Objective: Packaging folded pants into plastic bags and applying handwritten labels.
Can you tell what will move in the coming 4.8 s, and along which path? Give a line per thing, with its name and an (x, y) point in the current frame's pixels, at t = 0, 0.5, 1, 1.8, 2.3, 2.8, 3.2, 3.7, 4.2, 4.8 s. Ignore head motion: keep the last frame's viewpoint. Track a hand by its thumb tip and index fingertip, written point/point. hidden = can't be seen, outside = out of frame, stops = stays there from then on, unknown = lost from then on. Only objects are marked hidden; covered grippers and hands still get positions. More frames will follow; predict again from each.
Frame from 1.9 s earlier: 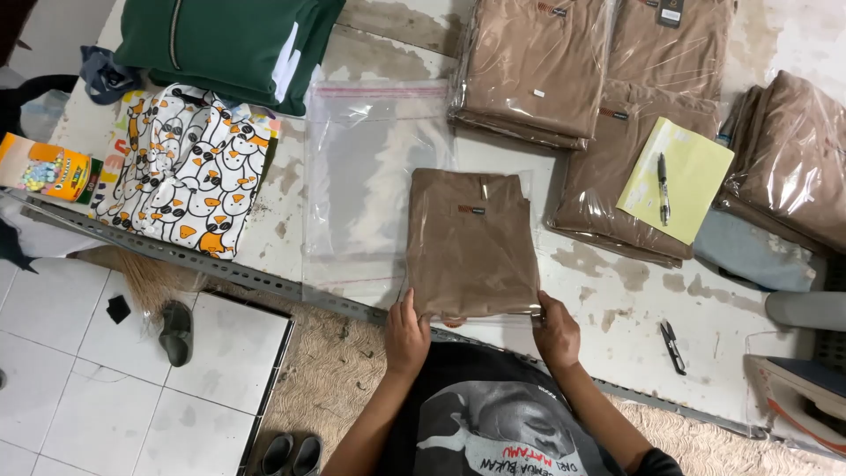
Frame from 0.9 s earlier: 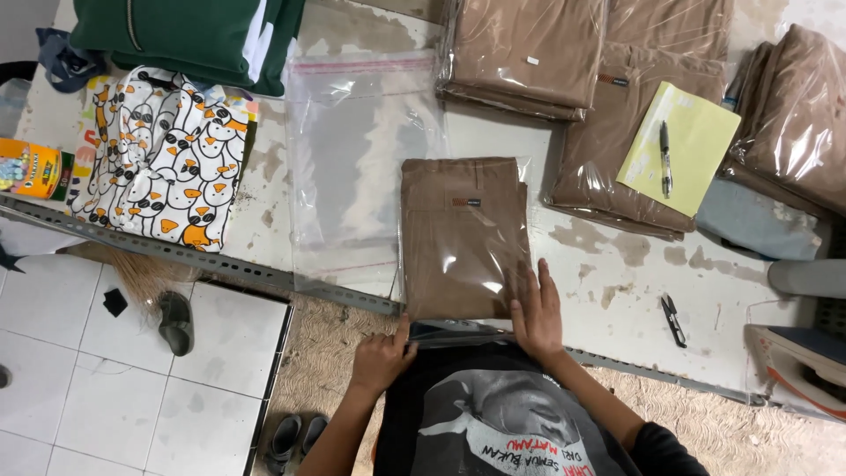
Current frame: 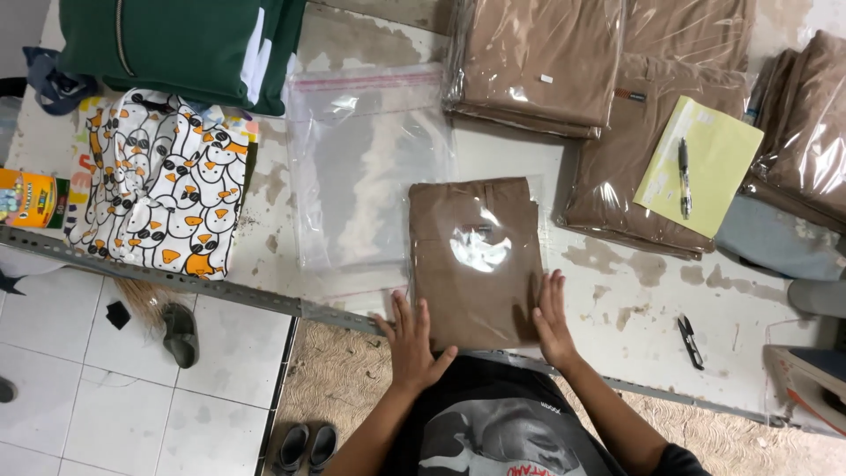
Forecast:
folded brown pants: (476, 263) (473, 258) (473, 258) (476, 264) (511, 289) (472, 308) (443, 244) (438, 235) stops
clear plastic bag: (476, 266) (473, 260) (473, 261) (476, 266) (511, 292) (472, 311) (446, 251) (442, 244) stops
left hand: (458, 347)/(423, 297) (464, 240)/(451, 200) (463, 247)/(448, 202) (430, 325)/(396, 310) (461, 343)/(477, 342) (437, 316)/(450, 296) (410, 288)/(355, 256) (413, 331)/(390, 303) (411, 328)/(401, 322) (412, 328)/(399, 322)
right hand: (533, 309)/(545, 275) (489, 225)/(502, 190) (499, 224)/(517, 187) (499, 360)/(520, 311) (540, 341)/(534, 329) (570, 313)/(571, 293) (504, 359)/(508, 370) (516, 286)/(512, 261) (524, 284)/(522, 272) (527, 285)/(533, 280)

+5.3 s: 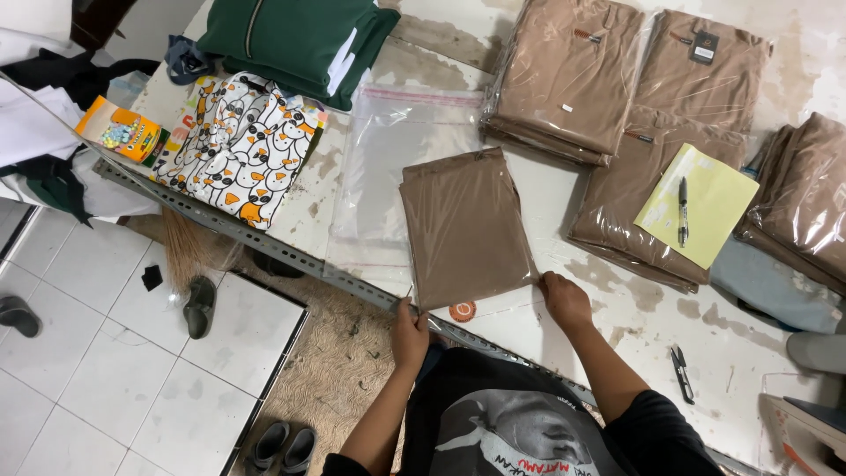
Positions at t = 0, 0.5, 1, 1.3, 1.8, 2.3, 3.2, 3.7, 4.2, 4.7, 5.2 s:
folded brown pants: (467, 229) (479, 240) (481, 250) (482, 250) (482, 250) (481, 248) (484, 253) (477, 259) (475, 264) stops
clear plastic bag: (469, 238) (484, 249) (486, 257) (486, 257) (488, 257) (486, 255) (488, 259) (480, 266) stops
left hand: (425, 316)/(407, 302) (459, 344)/(458, 345) (484, 372)/(482, 365) (485, 376)/(479, 368) (484, 377)/(479, 367) (477, 373)/(479, 366) (478, 360)/(483, 362) (453, 366)/(459, 366) (433, 364)/(437, 362) (441, 366)/(440, 364) (440, 367)/(440, 366)
right hand: (543, 285)/(548, 285) (572, 302)/(577, 296) (484, 365)/(481, 363) (484, 373)/(478, 368) (483, 371)/(476, 366) (484, 369)/(481, 369) (487, 369)/(483, 370) (582, 352)/(584, 353) (762, 336)/(735, 332) (598, 325)/(594, 317) (561, 317)/(562, 321)

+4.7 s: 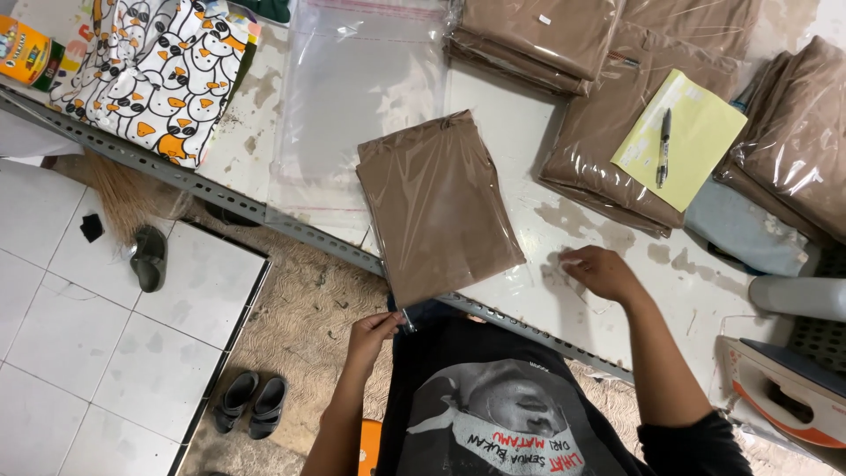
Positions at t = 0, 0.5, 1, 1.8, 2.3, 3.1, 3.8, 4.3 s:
right hand: (566, 268)/(562, 260) (528, 260)/(529, 265) (528, 257)/(526, 262) (532, 257)/(535, 249) (533, 256)/(534, 250) (530, 253)/(534, 248) (556, 257)/(550, 238) (520, 257)/(525, 254)

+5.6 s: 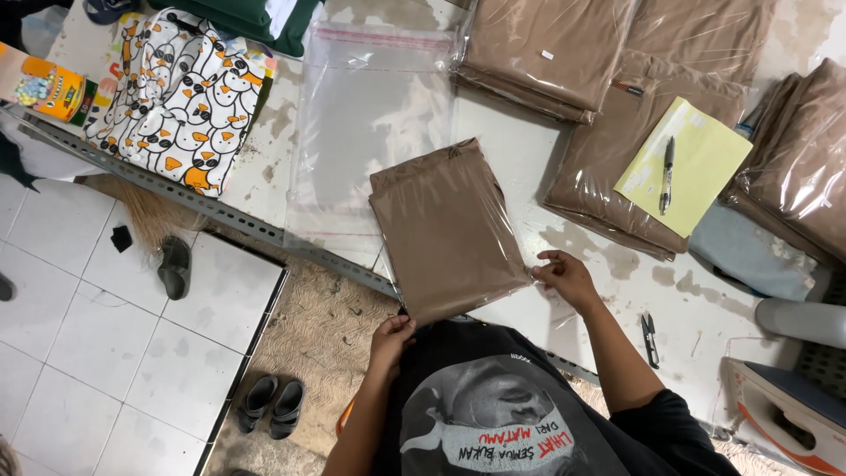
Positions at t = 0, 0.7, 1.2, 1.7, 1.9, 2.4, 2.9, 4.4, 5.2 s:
folded brown pants: (448, 231) (453, 237) (450, 234) (449, 242) (450, 248) (477, 218) (469, 218) (480, 232) (480, 232)
clear plastic bag: (448, 233) (453, 239) (450, 234) (449, 242) (450, 248) (478, 221) (469, 218) (480, 232) (480, 232)
left hand: (416, 320)/(408, 317) (421, 322)/(419, 320) (436, 324)/(429, 319) (436, 327)/(436, 313) (391, 306)/(421, 318) (423, 220)/(391, 215) (453, 267)/(442, 228) (371, 249)/(373, 224) (370, 236)/(371, 211)
right hand: (533, 271)/(539, 259) (537, 275)/(540, 263) (510, 282)/(526, 253) (464, 336)/(468, 291) (480, 296)/(472, 279) (510, 292)/(507, 296) (493, 269)/(513, 241) (599, 320)/(632, 319) (600, 321)/(631, 320)

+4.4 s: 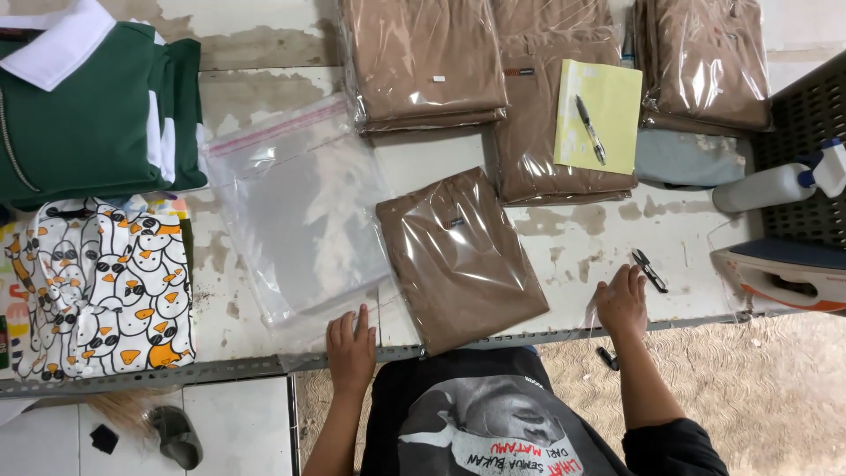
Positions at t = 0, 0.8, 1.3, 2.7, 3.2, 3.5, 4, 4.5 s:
folded brown pants: (460, 260) (460, 260) (460, 260) (460, 260) (460, 260) (460, 260) (471, 266) (496, 265)
clear plastic bag: (460, 260) (460, 260) (460, 260) (460, 260) (460, 260) (460, 260) (471, 266) (496, 265)
left hand: (374, 329)/(364, 306) (367, 318)/(355, 296) (360, 310)/(352, 335) (365, 340)/(348, 318) (370, 343)/(353, 319) (387, 350)/(378, 336) (451, 309)/(420, 304) (438, 304)/(419, 284)
right hand: (604, 283)/(629, 266) (605, 283)/(629, 267) (605, 285)/(629, 269) (604, 285)/(628, 269) (606, 286)/(630, 270) (606, 286)/(631, 269) (560, 314)/(597, 264) (558, 328)/(558, 322)

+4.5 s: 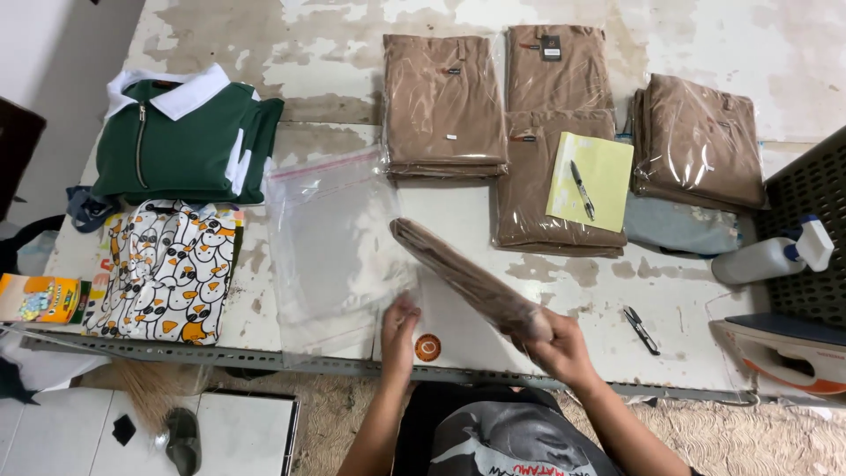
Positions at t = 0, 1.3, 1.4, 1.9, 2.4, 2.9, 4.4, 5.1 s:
folded brown pants: (473, 284) (468, 303) (469, 305) (465, 305) (470, 309) (473, 310) (576, 320) (683, 300)
clear plastic bag: (473, 284) (470, 302) (472, 305) (467, 304) (473, 307) (480, 310) (426, 313) (485, 308)
left hand: (416, 308)/(406, 293) (431, 340)/(419, 310) (431, 340)/(419, 310) (429, 341)/(418, 311) (430, 341)/(420, 312) (433, 341)/(421, 312) (344, 327)/(325, 326) (472, 316)/(462, 291)
right hand: (519, 344)/(518, 338) (548, 340)/(547, 340) (562, 342)/(559, 343) (526, 280)/(534, 288) (559, 287)/(558, 289) (558, 284)/(561, 283) (619, 312)/(628, 300) (729, 325)/(713, 274)

